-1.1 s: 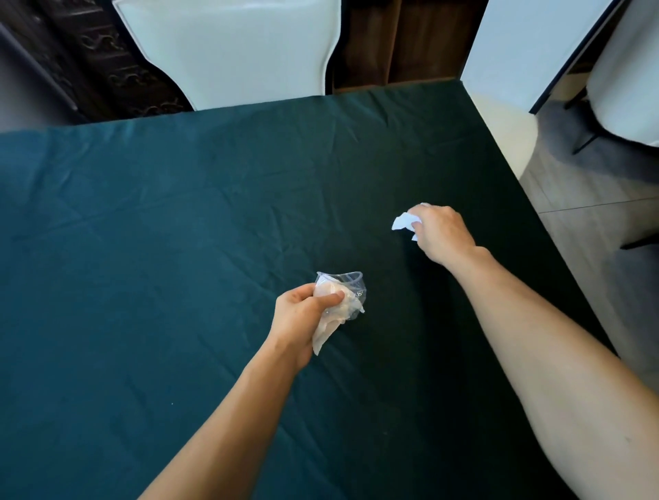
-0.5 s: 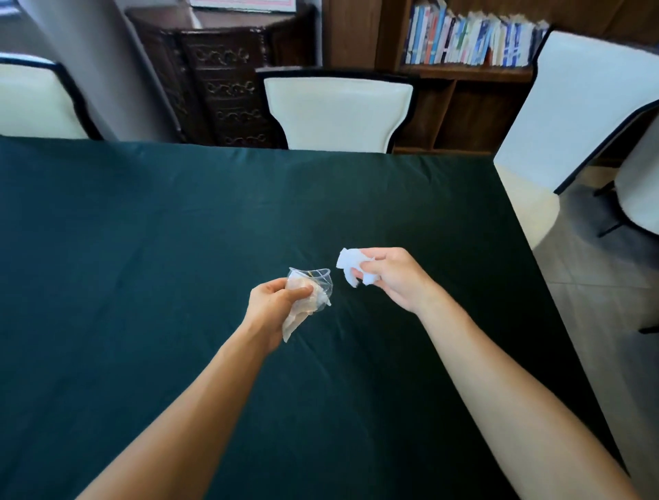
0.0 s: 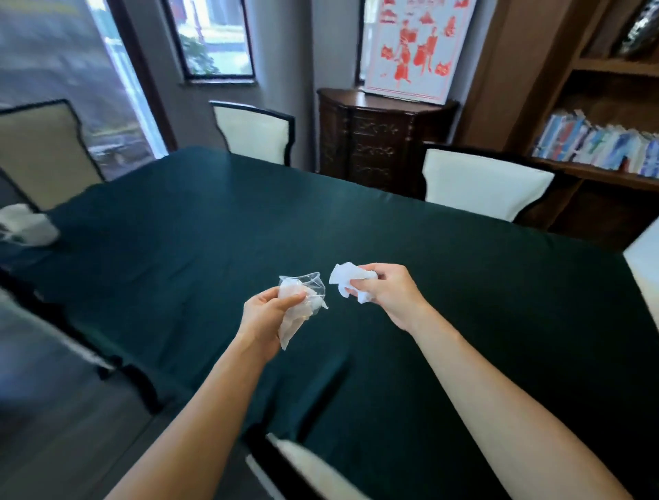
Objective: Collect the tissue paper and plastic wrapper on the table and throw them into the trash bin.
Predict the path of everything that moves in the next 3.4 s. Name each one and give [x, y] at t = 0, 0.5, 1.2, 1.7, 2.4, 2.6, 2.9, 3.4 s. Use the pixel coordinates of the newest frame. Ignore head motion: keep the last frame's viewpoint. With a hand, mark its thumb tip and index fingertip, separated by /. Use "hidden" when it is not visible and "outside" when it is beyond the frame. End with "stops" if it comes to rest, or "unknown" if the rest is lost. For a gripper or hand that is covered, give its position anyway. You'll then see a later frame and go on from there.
clear plastic wrapper bunched with tissue: [301, 302] outside outside outside outside outside outside outside
crumpled white tissue: [352, 279] outside outside outside outside outside outside outside
left hand: [306, 300]/[306, 295] outside outside outside outside outside outside outside
right hand: [354, 286]/[349, 282] outside outside outside outside outside outside outside

